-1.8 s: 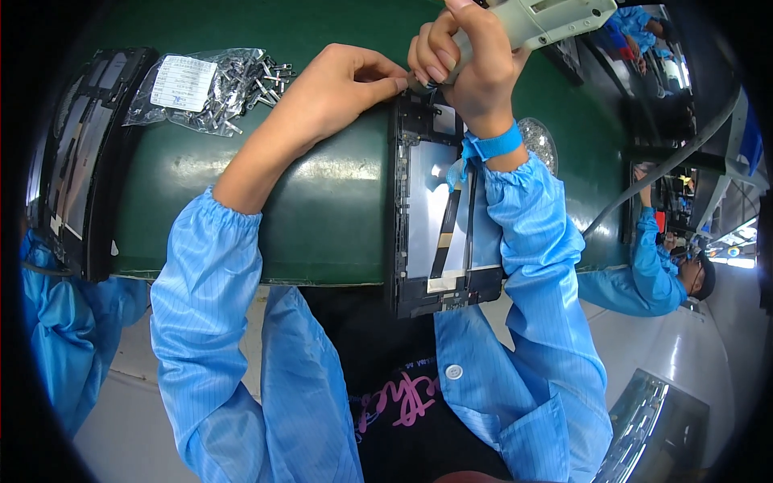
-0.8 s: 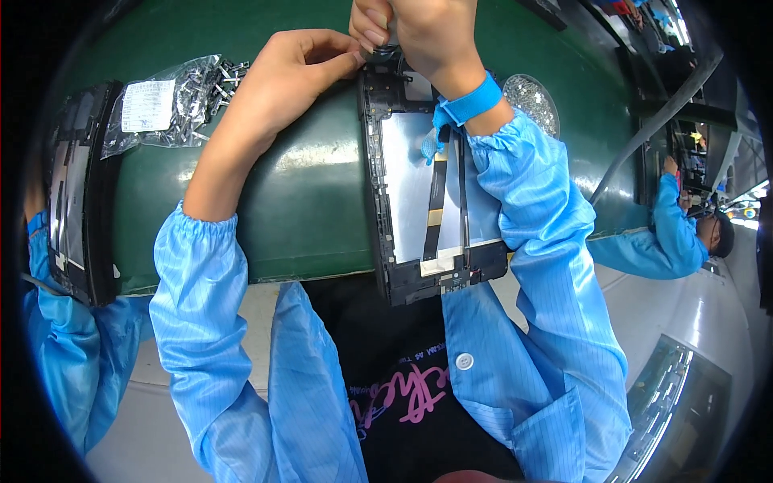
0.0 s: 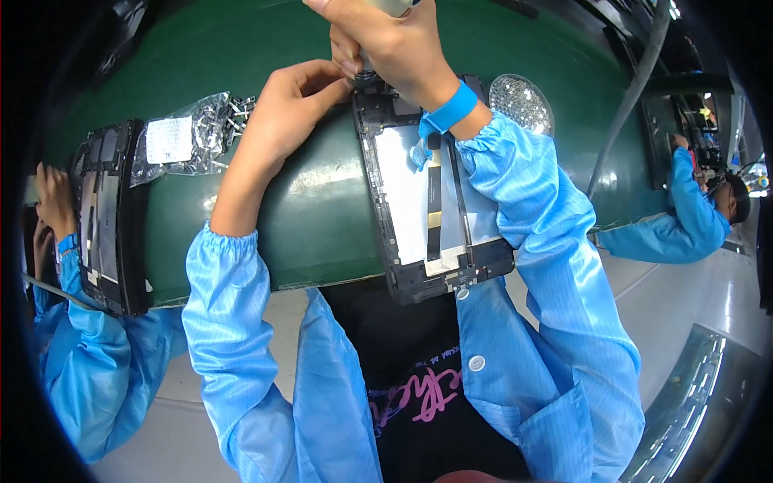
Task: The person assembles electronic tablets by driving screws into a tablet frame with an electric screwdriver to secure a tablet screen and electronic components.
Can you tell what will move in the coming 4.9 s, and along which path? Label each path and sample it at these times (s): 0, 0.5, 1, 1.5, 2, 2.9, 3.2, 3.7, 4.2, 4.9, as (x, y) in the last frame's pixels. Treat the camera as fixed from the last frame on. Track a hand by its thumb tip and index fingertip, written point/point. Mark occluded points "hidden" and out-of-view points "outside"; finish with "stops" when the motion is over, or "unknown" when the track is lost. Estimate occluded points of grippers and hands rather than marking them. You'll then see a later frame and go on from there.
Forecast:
electric screwdriver: (384, 12) outside (540, 6) (573, 20) (589, 26) (639, 78) (628, 78) (624, 84) (636, 83) (634, 83)
black tablet frame with silver panel: (432, 191) (443, 194) (470, 190) (480, 185) (448, 182) outside outside stops
black tablet frame with silver panel: hidden hidden hidden outside outside outside outside outside (431, 0) (401, 145)
left hand: (346, 86)/(350, 82) (347, 83)/(349, 81) (386, 99)/(383, 82) (311, 25)/(306, 20) (455, 285)/(443, 220) outside outside outside (396, 10)/(355, 4) (239, 139)/(229, 135)
right hand: outside/(329, 7) outside outside (511, 21)/(501, 5) (531, 25)/(523, 7) (605, 56)/(601, 49) (593, 63)/(591, 54) (583, 64)/(580, 53) (591, 65)/(585, 51) (590, 66)/(580, 47)

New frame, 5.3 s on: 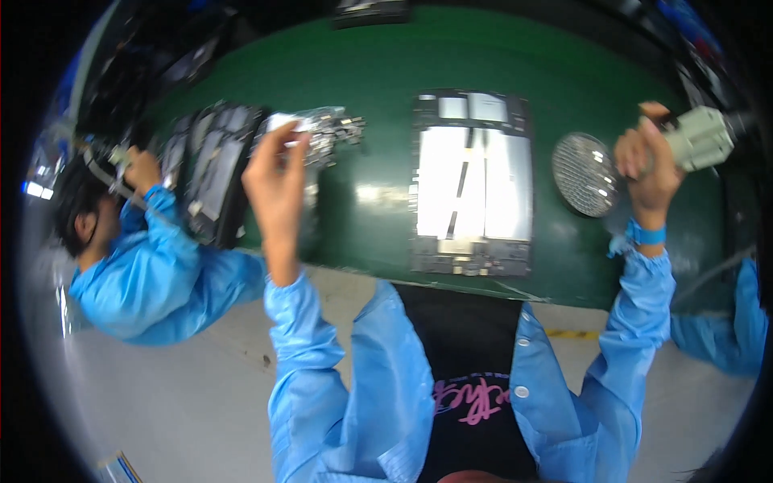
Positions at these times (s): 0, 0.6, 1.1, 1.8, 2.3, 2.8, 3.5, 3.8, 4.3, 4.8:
electric screwdriver: (694, 140) (700, 149) (678, 141) (665, 128) (661, 125) (673, 119) outside (445, 10) (453, 14) (438, 25)
black tablet frame with silver panel: (473, 184) (473, 185) (468, 185) (475, 196) (476, 196) (478, 200) (495, 206) (493, 205) stops
left hand: (312, 136)/(307, 128) (420, 90)/(420, 90) (411, 89)/(413, 88) (419, 95)/(421, 95) (419, 95)/(421, 94) (416, 98)/(422, 98) (430, 107)/(439, 104) (429, 106)/(437, 107) unknown
right hand: (649, 125)/(642, 103) (650, 131)/(645, 112) (630, 129)/(616, 107) (620, 112)/(608, 96) (615, 111)/(607, 103) (623, 99)/(610, 78) (409, 23)/(403, 29) (393, 33)/(390, 38) (398, 37)/(398, 32) (388, 39)/(400, 53)

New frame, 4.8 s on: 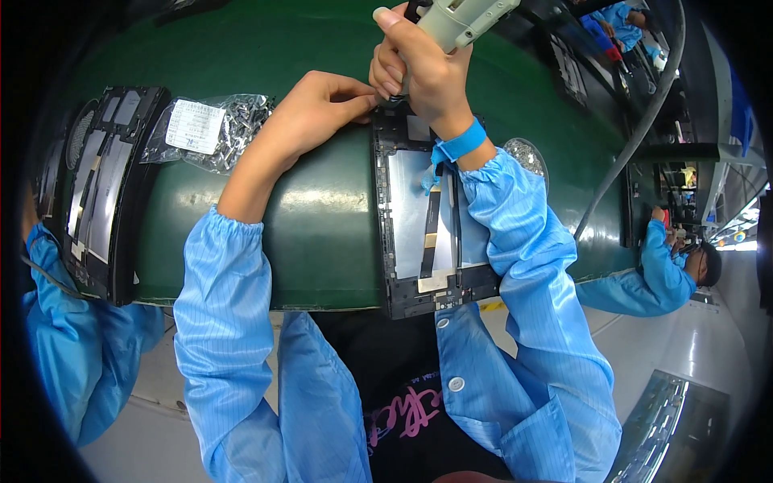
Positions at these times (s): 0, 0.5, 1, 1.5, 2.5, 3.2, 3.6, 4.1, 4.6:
electric screwdriver: (459, 19) (458, 8) (596, 50) (644, 121) (628, 181) (623, 189) stops
black tablet frame with silver panel: (435, 211) (441, 212) (412, 122) outside outside stops
black tablet frame with silver panel: (570, 70) (570, 70) (570, 70) (570, 70) (570, 70) hidden hidden hidden (523, 45)
left hand: (375, 102)/(377, 101) (364, 100)/(358, 87) (404, 219)/(382, 157) (381, 5)/outside (519, 227)/(526, 135) (463, 163)/(468, 123) (466, 161)/(470, 123) (475, 111)/(471, 90) (517, 45)/(470, 19)
right hand: (384, 14)/(394, 35) (381, 16)/(379, 19) (551, 21)/(546, 13) (624, 94)/(621, 86) (594, 170)/(588, 156) (586, 175)/(580, 162) (585, 174)/(580, 172) (596, 172)/(585, 141) (593, 168)/(592, 149)

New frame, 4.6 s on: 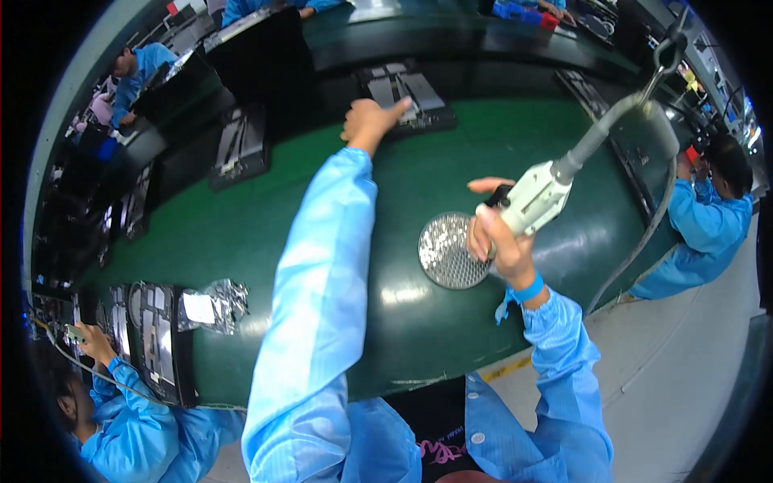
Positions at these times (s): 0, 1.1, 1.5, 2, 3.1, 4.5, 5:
electric screwdriver: (533, 200) (527, 190) (527, 190) (526, 191) hidden (525, 189) (517, 186)
black tablet frame with silver panel: (408, 99) (338, 304) (338, 304) (338, 304) (337, 304) (335, 306) (342, 312)
left hand: (397, 107)/(352, 112) (247, 325)/(235, 325) (243, 313)/(228, 312) (199, 297)/(207, 297) (262, 248)/(258, 259) (255, 246)/(259, 244) (266, 257)/(270, 247)

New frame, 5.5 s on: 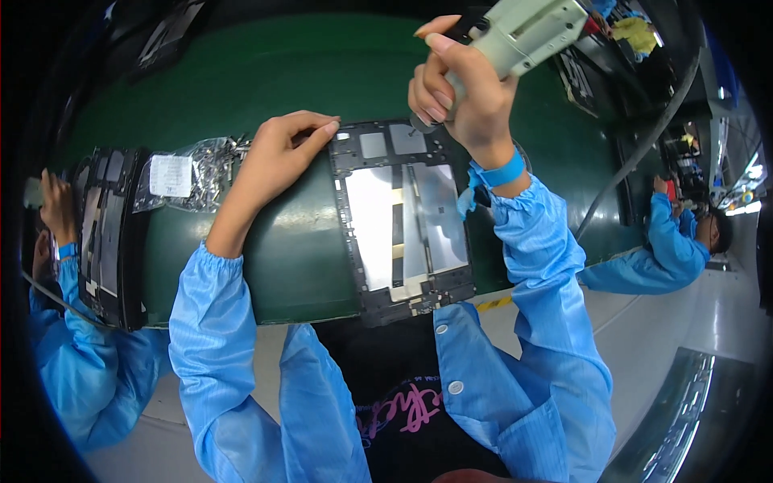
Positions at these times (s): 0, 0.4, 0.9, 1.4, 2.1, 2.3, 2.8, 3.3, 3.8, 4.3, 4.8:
electric screwdriver: (525, 34) (422, 13) (404, 31) (402, 34) (405, 37) (406, 37) (404, 35) (361, 78) (359, 30) (339, 23) outside
black tablet frame with silver panel: (402, 220) (406, 220) (398, 223) (394, 222) (390, 223) (389, 224) (386, 223) (391, 227) (389, 224) (386, 194) (345, 5)
left hand: (334, 129)/(335, 123) (336, 129)/(342, 125) (333, 131)/(337, 127) (333, 130)/(337, 124) (334, 128)/(339, 124) (336, 127)/(338, 123) (334, 125)/(338, 121) (330, 134)/(334, 128) (306, 118)/(307, 115) (375, 283)/(361, 233) (312, 58)/(301, 28)
right hand: (440, 41)/(416, 36) (343, 40)/(327, 37) (330, 50)/(323, 43) (330, 48)/(323, 42) (329, 46)/(323, 40) (329, 45)/(322, 39) (328, 43)/(321, 35) (304, 51)/(317, 72) (290, 55)/(294, 56) (288, 53)/(302, 47) (495, 6)/(485, 22)

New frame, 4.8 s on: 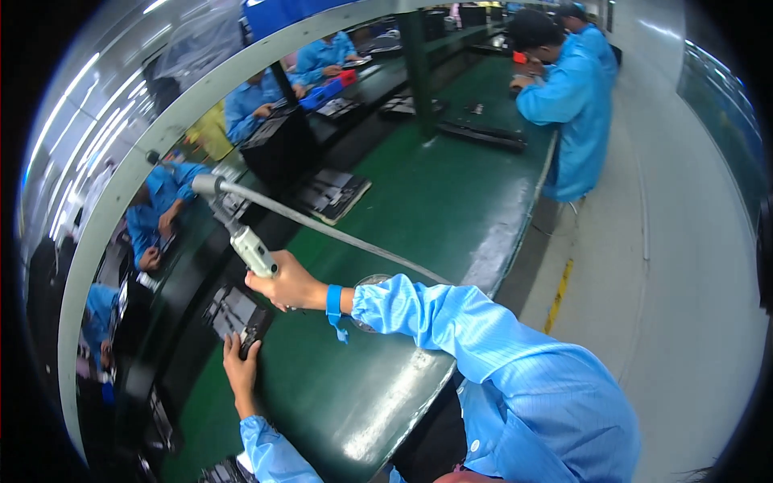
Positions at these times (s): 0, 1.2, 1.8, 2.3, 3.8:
electric screwdriver: (252, 251) (355, 209) (387, 256) (383, 262) (371, 238)
black tablet frame with silver panel: (329, 196) (329, 196) (329, 196) hidden (300, 234)
left hand: (259, 345)/(238, 334) (310, 361)/(300, 351) (310, 364)/(302, 354) (310, 366)/(302, 355) (303, 240)/(281, 261)
right hand: (252, 279)/(262, 288) (320, 172)/(318, 181) (370, 286)/(365, 289) (372, 289)/(365, 292) (350, 272)/(342, 263)

